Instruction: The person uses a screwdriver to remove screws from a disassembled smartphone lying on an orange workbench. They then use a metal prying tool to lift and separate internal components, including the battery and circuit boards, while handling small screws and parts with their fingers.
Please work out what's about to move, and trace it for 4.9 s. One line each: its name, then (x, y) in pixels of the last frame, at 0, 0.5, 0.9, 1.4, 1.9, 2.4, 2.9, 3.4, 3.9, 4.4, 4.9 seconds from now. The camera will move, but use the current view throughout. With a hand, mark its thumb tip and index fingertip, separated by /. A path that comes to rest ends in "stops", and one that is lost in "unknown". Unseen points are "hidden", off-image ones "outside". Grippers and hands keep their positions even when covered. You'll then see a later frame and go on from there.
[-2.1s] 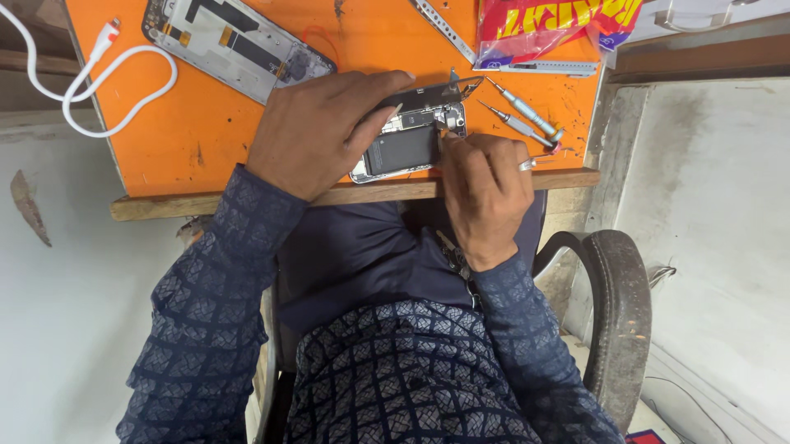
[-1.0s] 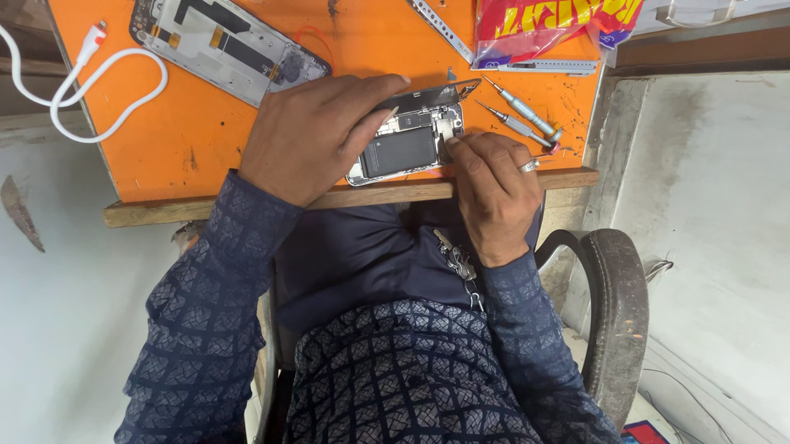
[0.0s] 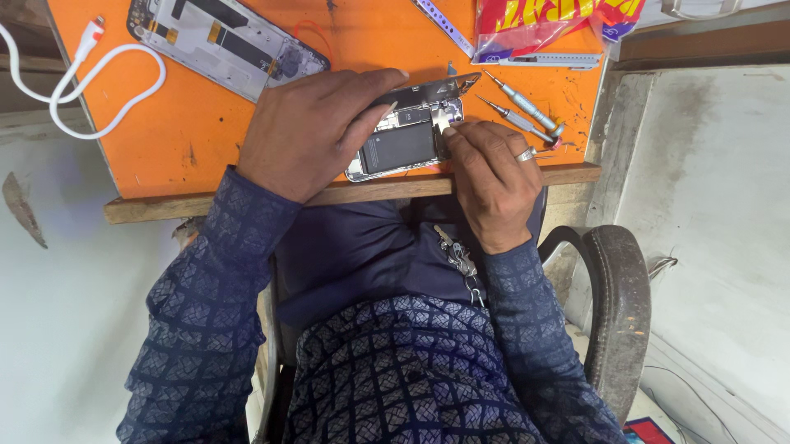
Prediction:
opened smartphone with hinged screen: (401, 133) (402, 133) (402, 133) (403, 131) (410, 132) (425, 133) stops
left hand: (388, 111)/(396, 74) (387, 112)/(396, 74) (388, 112)/(396, 74) (388, 111)/(398, 74) (385, 118)/(419, 87) (411, 131)/(425, 111) (414, 130)/(429, 106) (417, 128)/(444, 95) (418, 126)/(450, 93) (416, 126)/(449, 92) (415, 129)/(443, 100)
right hand: (455, 147)/(452, 131) (450, 144)/(445, 129) (450, 141)/(446, 126) (451, 142)/(448, 124) (466, 155)/(460, 120) (455, 158)/(450, 119) (447, 161)/(453, 117) (443, 161)/(452, 121) (442, 161)/(450, 123) (463, 161)/(460, 130) (457, 159)/(455, 124)

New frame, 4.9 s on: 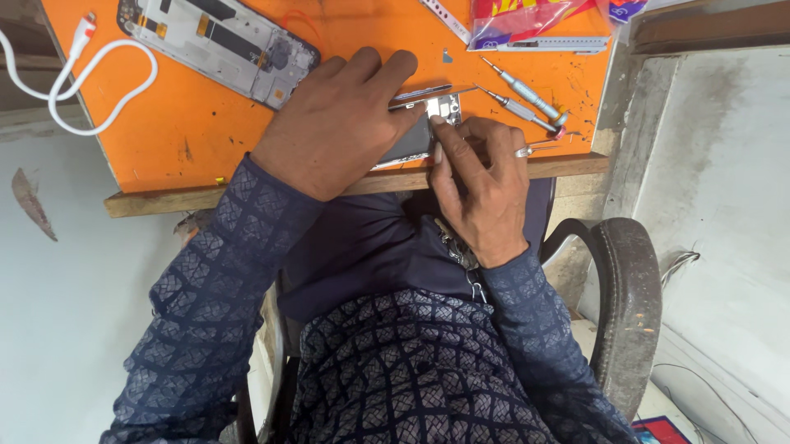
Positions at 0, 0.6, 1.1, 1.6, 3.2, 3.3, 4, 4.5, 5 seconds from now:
opened smartphone with hinged screen: (409, 130) (409, 131) (411, 132) (415, 130) (422, 116) (420, 119) (414, 135) (413, 136) (407, 137)
silver screwdriver with red cap: (522, 111) (522, 111) (518, 110) (566, 106) hidden outside (624, 156) (540, 139) (497, 128)
left hand: (395, 124)/(423, 95) (404, 127)/(419, 102) (398, 124)/(420, 106) (400, 124)/(435, 88) (396, 124)/(426, 96) (395, 127)/(423, 100) (408, 140)/(412, 125) (401, 140)/(416, 118) (411, 150)/(414, 123)
right hand: (440, 154)/(435, 118) (439, 153)/(436, 120) (536, 127)/(546, 112) (566, 114)/(585, 103) outside outside (594, 156)/(713, 136) (522, 137)/(598, 112) (477, 131)/(538, 103)

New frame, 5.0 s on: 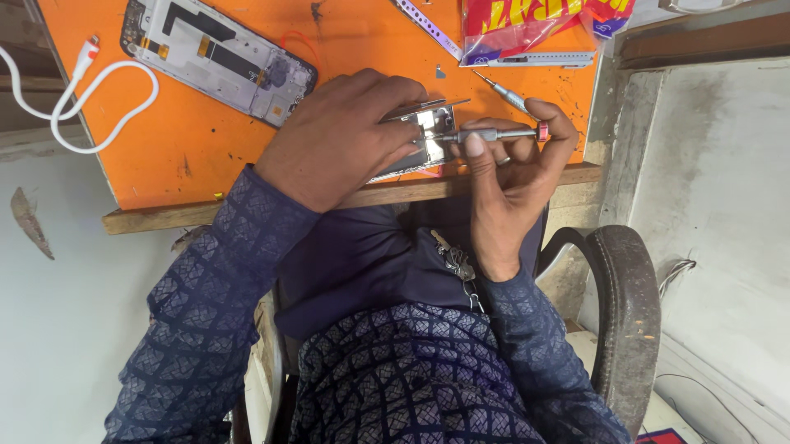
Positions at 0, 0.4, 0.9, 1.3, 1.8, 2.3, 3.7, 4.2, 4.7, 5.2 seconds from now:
silver screwdriver with red cap: (491, 134) (511, 140) (503, 126) (506, 119) stops
light blue screwdriver: (512, 99) (512, 99) (512, 99) (515, 96) (546, 165) (528, 157) (487, 149) (524, 144) (517, 145) (516, 146)
left hand: (411, 156)/(412, 131) (411, 151)/(415, 133) (414, 152)/(415, 133) (414, 153)/(414, 137) (414, 154)/(416, 136) (415, 154)/(418, 135) (413, 157)/(423, 123) (400, 142)/(418, 115) (394, 144)/(407, 112) (395, 144)/(406, 116)
right hand: (472, 138)/(528, 110) (501, 145)/(544, 139) (525, 125)/(540, 127) (540, 109)/(546, 104) (536, 151)/(556, 154) (500, 153)/(584, 131) (469, 150)/(530, 135) (502, 141)/(579, 124) (494, 142)/(567, 125) (493, 142)/(566, 124)

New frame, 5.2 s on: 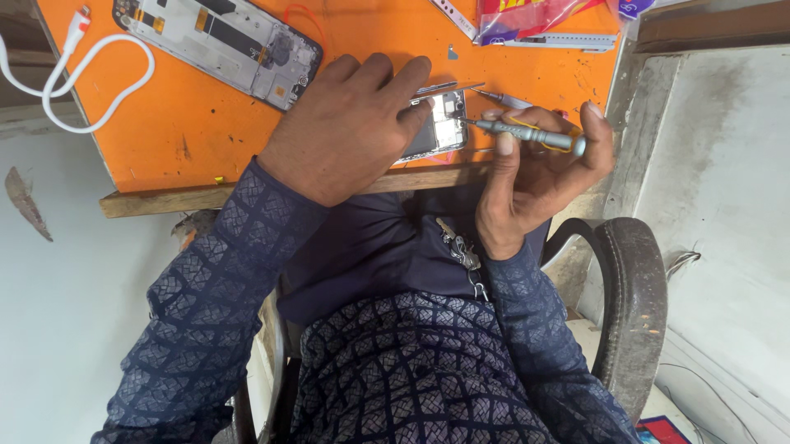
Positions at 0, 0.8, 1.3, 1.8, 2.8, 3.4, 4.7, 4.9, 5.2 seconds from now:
light blue screwdriver: (528, 133) (523, 133) (527, 129) (529, 128) (512, 135) (514, 133) (506, 133) (497, 129) (494, 124)
left hand: (400, 129)/(412, 99) (400, 128)/(411, 102) (401, 128)/(412, 103) (401, 131)/(418, 101) (407, 134)/(418, 109) (400, 139)/(417, 109) (399, 134)/(402, 114) stops
right hand: (505, 129)/(586, 113) (503, 129)/(579, 114) (503, 126)/(582, 108) (508, 125)/(588, 111) (488, 134)/(560, 117) (490, 131)/(558, 116) (484, 129)/(552, 113) (477, 128)/(542, 110) (476, 123)/(540, 104)

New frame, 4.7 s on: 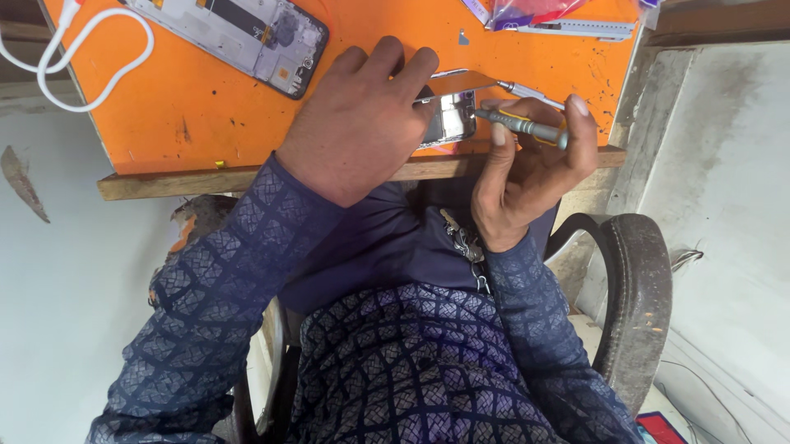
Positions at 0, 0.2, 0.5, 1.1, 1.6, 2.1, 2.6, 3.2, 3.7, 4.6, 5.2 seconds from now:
light blue screwdriver: (523, 126) (514, 121) (511, 116) (570, 82) (547, 58) (520, 49) (495, 48) stops
right hand: (497, 122)/(571, 106) (491, 120)/(561, 103) (489, 115)/(559, 96) (550, 88)/(647, 47) (527, 77)/(565, 38) (508, 74)/(546, 56) (520, 82)/(539, 75) (454, 133)/(450, 96) (449, 133)/(449, 94) (449, 133)/(448, 99) (491, 127)/(473, 103)

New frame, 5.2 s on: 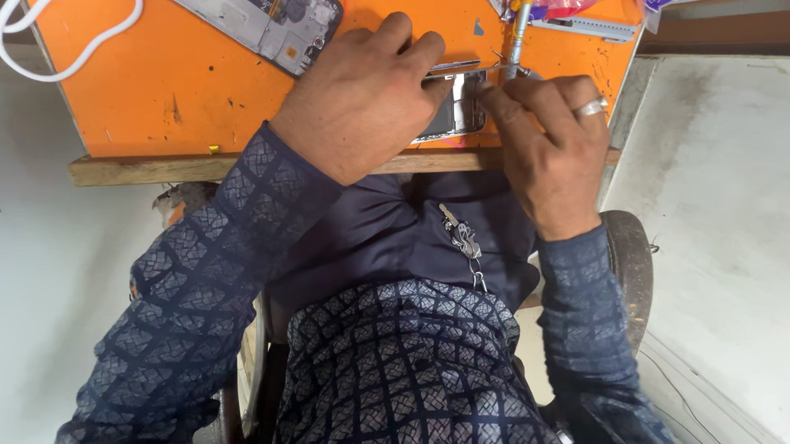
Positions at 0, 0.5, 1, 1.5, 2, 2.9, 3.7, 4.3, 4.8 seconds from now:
right hand: (503, 120)/(489, 94) (488, 126)/(466, 86) (489, 116)/(463, 79) (486, 113)/(458, 79) (494, 117)/(480, 84) (496, 112)/(472, 80) (484, 122)/(462, 84) (472, 114)/(467, 90) (468, 115)/(470, 95)

